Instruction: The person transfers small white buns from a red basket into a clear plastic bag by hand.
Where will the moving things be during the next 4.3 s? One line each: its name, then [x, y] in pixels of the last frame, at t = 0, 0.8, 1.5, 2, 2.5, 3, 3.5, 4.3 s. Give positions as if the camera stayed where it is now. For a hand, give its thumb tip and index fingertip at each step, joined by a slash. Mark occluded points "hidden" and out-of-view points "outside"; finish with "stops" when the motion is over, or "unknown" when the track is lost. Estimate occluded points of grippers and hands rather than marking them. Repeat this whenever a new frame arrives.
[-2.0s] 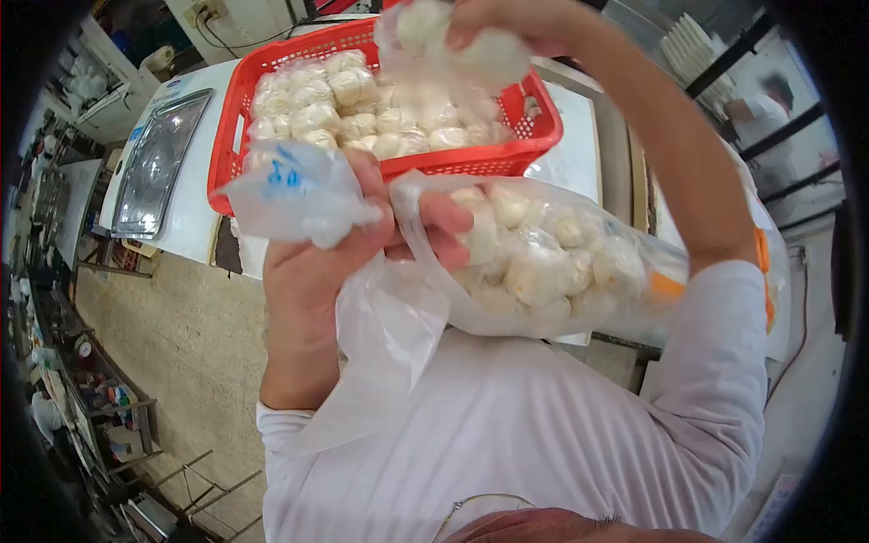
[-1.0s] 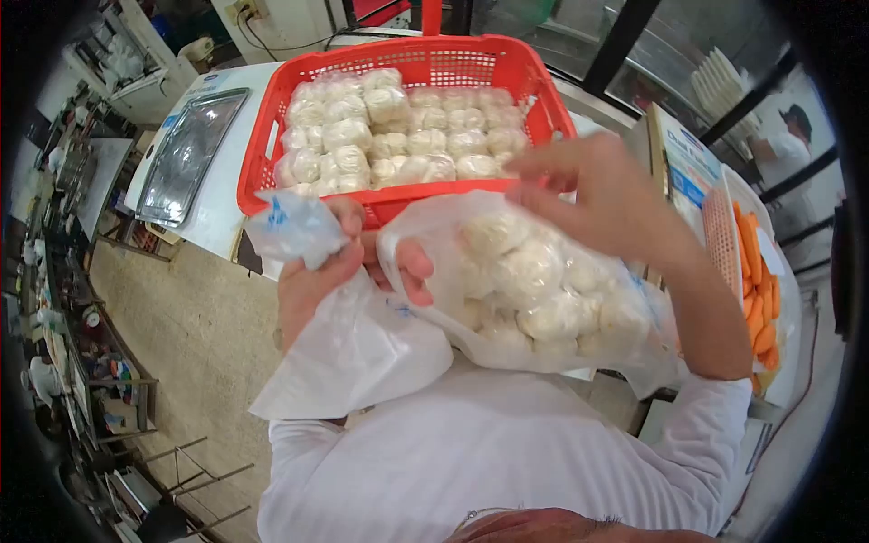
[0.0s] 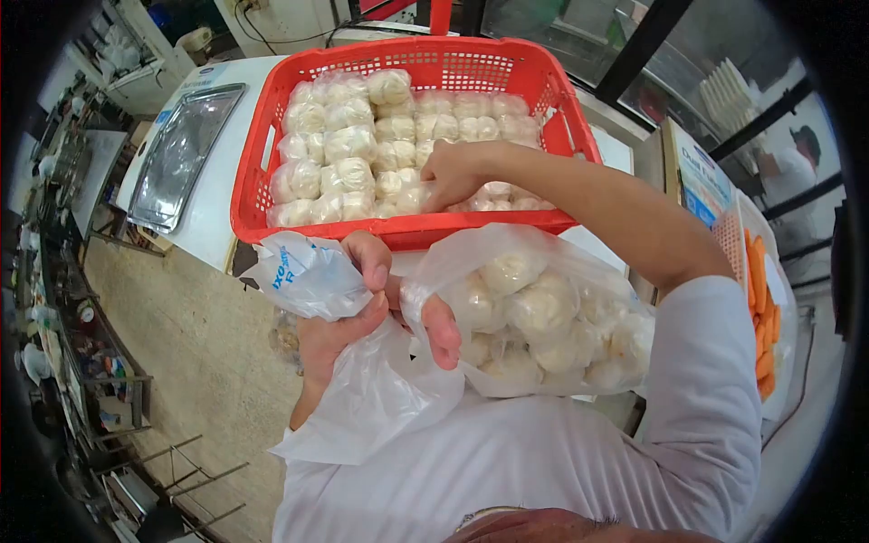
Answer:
clear plastic bag of buns: [536, 312] [618, 367] [579, 357] [520, 346] [456, 421] [525, 382] [573, 372] [616, 399]
empty plastic bag with blue print: [360, 346] [439, 373] [469, 422] [341, 371] [384, 369] [405, 351] [381, 381] [447, 421]
wrapped white bun: [417, 197] [553, 327] hidden hidden hidden hidden hidden hidden
wrapped white bun: [388, 87] [388, 87] [388, 87] [388, 87] [412, 89] [462, 98] [578, 366] hidden
left hand: [368, 299]/[365, 278] [487, 235]/[553, 211] [493, 319]/[507, 290] [350, 312]/[364, 289] [366, 307]/[384, 284] [406, 275]/[425, 260] [388, 252]/[438, 237] [521, 316]/[559, 279]
right hand: [432, 213]/[435, 185] [558, 400]/[557, 353] [589, 307]/[585, 248] [498, 126]/[490, 97] [383, 100]/[373, 74] [455, 102]/[449, 75] [583, 383]/[597, 349] [741, 327]/[724, 332]

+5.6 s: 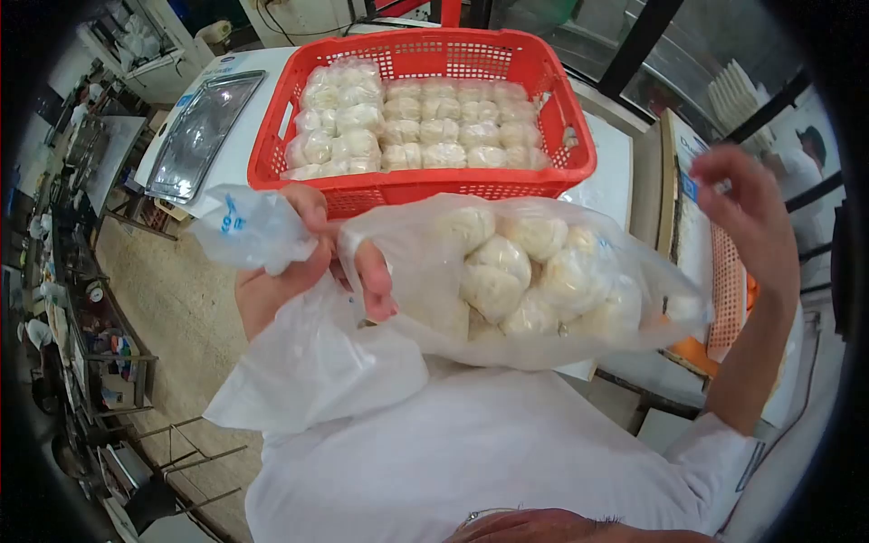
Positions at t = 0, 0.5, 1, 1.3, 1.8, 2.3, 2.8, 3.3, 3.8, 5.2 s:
clear plastic bag of buns: [523, 282] [445, 236] [441, 229] [420, 229] [469, 241] [538, 304] [551, 314] [549, 301] [553, 311] [579, 329]
empty plastic bag with blue print: [312, 326] [294, 304] [300, 293] [290, 285] [304, 294] [367, 316] [372, 311] [381, 295] [346, 296] [486, 354]
wrapped white bun: hidden hidden hidden hidden [437, 130] [547, 209] [563, 297] [541, 310] [584, 331] hidden
left hand: [314, 232]/[316, 211] [315, 244]/[311, 227] [325, 242]/[316, 215] [326, 234]/[312, 213] [310, 226]/[308, 210] [361, 192]/[382, 171] [382, 173]/[413, 147] [392, 170]/[432, 137] [349, 167]/[382, 152] [526, 332]/[528, 260]
right hand: [698, 195]/[695, 177] [344, 162]/[334, 136] [369, 156]/[345, 134] [330, 166]/[346, 143] [438, 174]/[447, 148] [564, 245]/[571, 206] [552, 388]/[553, 345] [560, 347]/[529, 329] [677, 313]/[675, 311] [617, 288]/[603, 275]

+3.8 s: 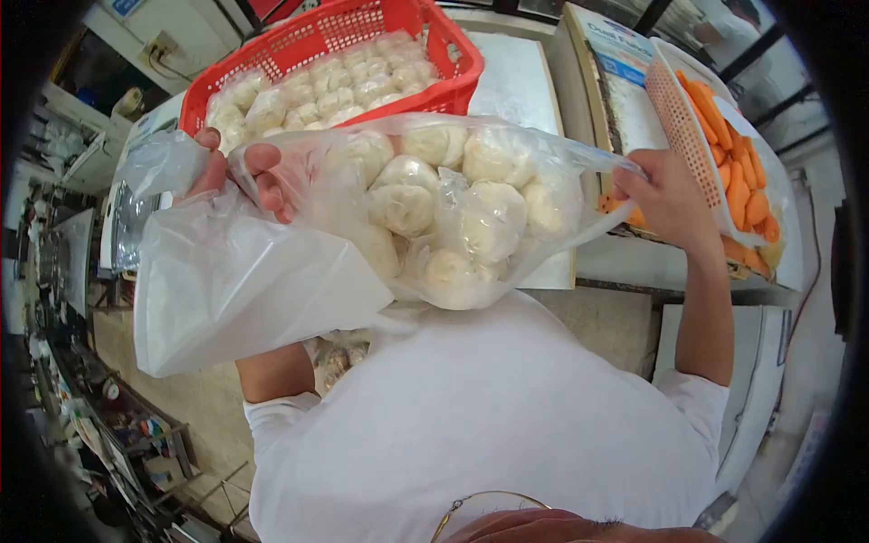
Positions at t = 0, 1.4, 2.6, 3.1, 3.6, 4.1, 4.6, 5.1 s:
clear plastic bag of buns: [441, 210] [482, 220] [443, 182] [414, 174] [477, 187] [493, 170] [493, 177] [487, 193]
empty plastic bag with blue print: [231, 265] [382, 278] [421, 255] [377, 267] [371, 263] [401, 266] [414, 270] [423, 241]
wrapped white bun: [272, 145] [272, 145] [272, 145] [263, 76] [423, 170] hidden hidden hidden
left hand: [201, 159]/[209, 134] [419, 242]/[385, 167] [437, 227]/[420, 202] [389, 243]/[380, 231] [350, 203]/[343, 186] [396, 208]/[391, 185] [413, 218]/[408, 197] [430, 188]/[422, 168]
right hand: [623, 178]/[622, 178] [512, 161]/[492, 155] [239, 111]/[260, 82] [225, 83]/[239, 68] [438, 198]/[418, 139] [426, 232]/[408, 206] [418, 225]/[400, 197] [565, 173]/[574, 170]

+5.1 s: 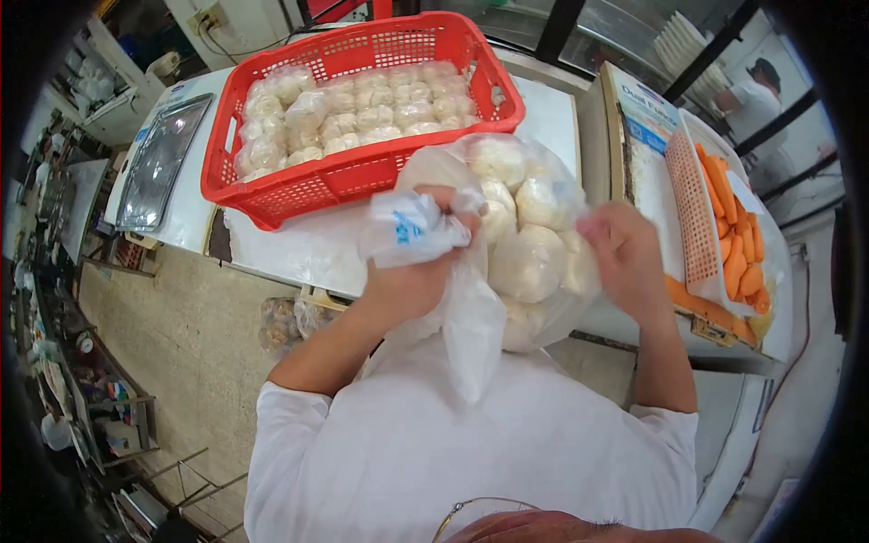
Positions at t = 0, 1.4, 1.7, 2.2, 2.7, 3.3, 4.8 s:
clear plastic bag of buns: [516, 238] [515, 222] [456, 210] [397, 187] [508, 215] [532, 230] [550, 264]
empty plastic bag with blue print: [455, 271] [455, 293] [430, 292] [385, 259] [411, 226] [414, 250] [502, 233]
wrapped white bun: [307, 111] [307, 111] [307, 111] [298, 98] [505, 164] [521, 159] [563, 166]
left hand: [469, 224]/[466, 205] [488, 262]/[484, 253] [466, 291]/[467, 256] [409, 273]/[417, 233] [438, 190]/[437, 172] [461, 217]/[456, 185] [524, 198]/[531, 184]
right hand: [584, 231]/[593, 228] [597, 106]/[606, 99] [342, 78]/[338, 64] [312, 108]/[292, 88] [501, 198]/[499, 146] [555, 193]/[569, 137] [591, 231]/[597, 220]

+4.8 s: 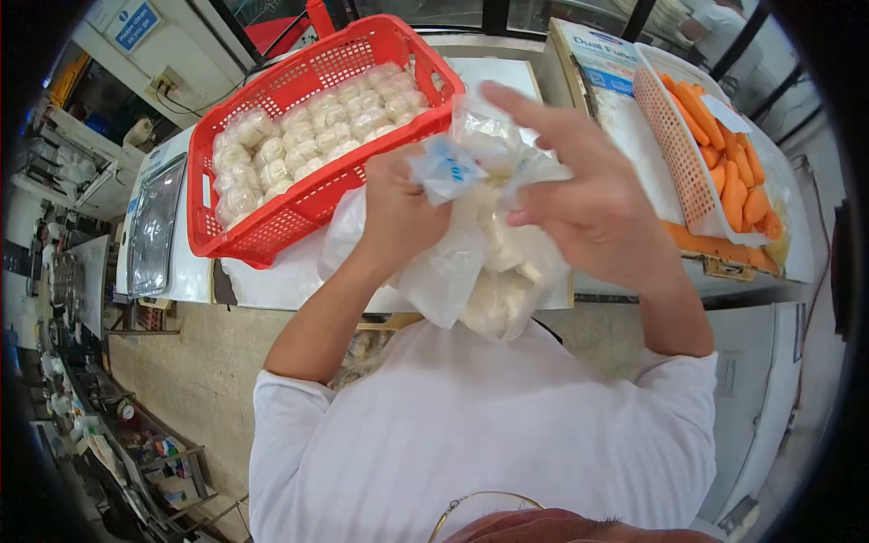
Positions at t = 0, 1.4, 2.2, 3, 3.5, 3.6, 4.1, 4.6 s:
clear plastic bag of buns: [496, 244] [497, 246] [493, 242] [488, 202] [490, 207] [479, 212] [452, 268] [442, 285]
empty plastic bag with blue print: [445, 224] [448, 252] [455, 266] [482, 268] [464, 257] [457, 275] [467, 245] [508, 227]
wrapped white bun: [486, 138] [496, 143] [496, 143] [499, 138] [505, 133] [503, 142] hidden hidden
left hand: [460, 182]/[463, 167] [470, 217]/[478, 198] [443, 248]/[456, 234] [485, 231]/[506, 212] [439, 229]/[456, 213] [431, 255]/[444, 241] [474, 227]/[477, 225] [495, 188]/[502, 163]
right hand: [525, 199]/[524, 186] [512, 198]/[508, 205] [527, 194]/[521, 190] [521, 207]/[512, 201] [525, 162]/[532, 167] [526, 174]/[532, 178] [519, 172]/[523, 185] [519, 176]/[517, 179]

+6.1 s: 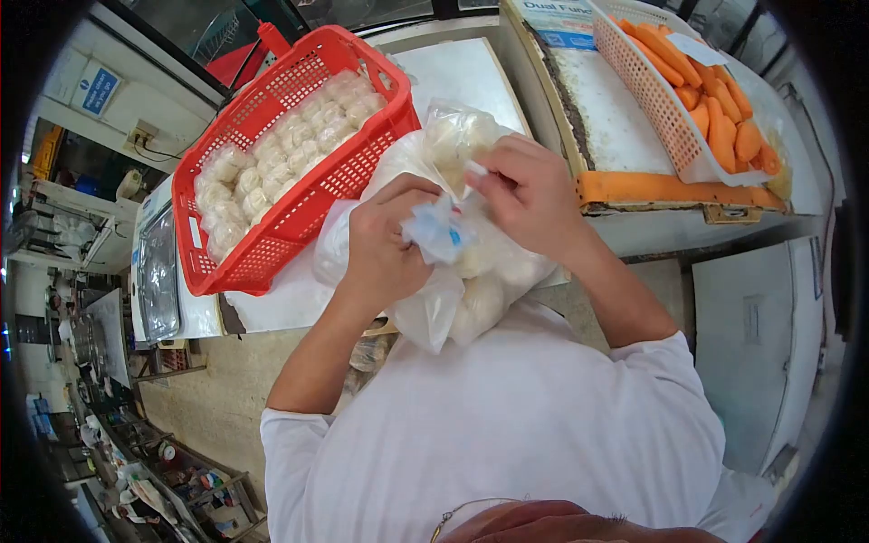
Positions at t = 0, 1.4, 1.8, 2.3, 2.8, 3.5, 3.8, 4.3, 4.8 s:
clear plastic bag of buns: [475, 244] [490, 240] [482, 233] [487, 237] [486, 242] [465, 237] [451, 228] [543, 268] [670, 381]
empty plastic bag with blue print: [434, 265] [432, 262] [436, 263] [440, 273] [457, 267] [332, 312] [374, 323] [349, 317] [425, 266]
wrapped white bun: [459, 136] [459, 135] [463, 130] [464, 134] [462, 133] [467, 135] [462, 114] [626, 114] [776, 335]
left hand: [443, 229]/[450, 213] [448, 221]/[447, 195] [448, 222]/[433, 197] [457, 232]/[447, 211] [449, 231]/[447, 212] [322, 280]/[314, 279] [385, 289]/[374, 277] [365, 285]/[362, 264] [464, 208]/[469, 197]
right hand: [486, 176]/[485, 171] [471, 206]/[468, 206] [473, 204]/[466, 201] [473, 205]/[469, 206] [474, 195]/[465, 196] [433, 201]/[461, 203] [450, 141]/[475, 171] [598, 181]/[631, 218] [766, 383]/[767, 406]

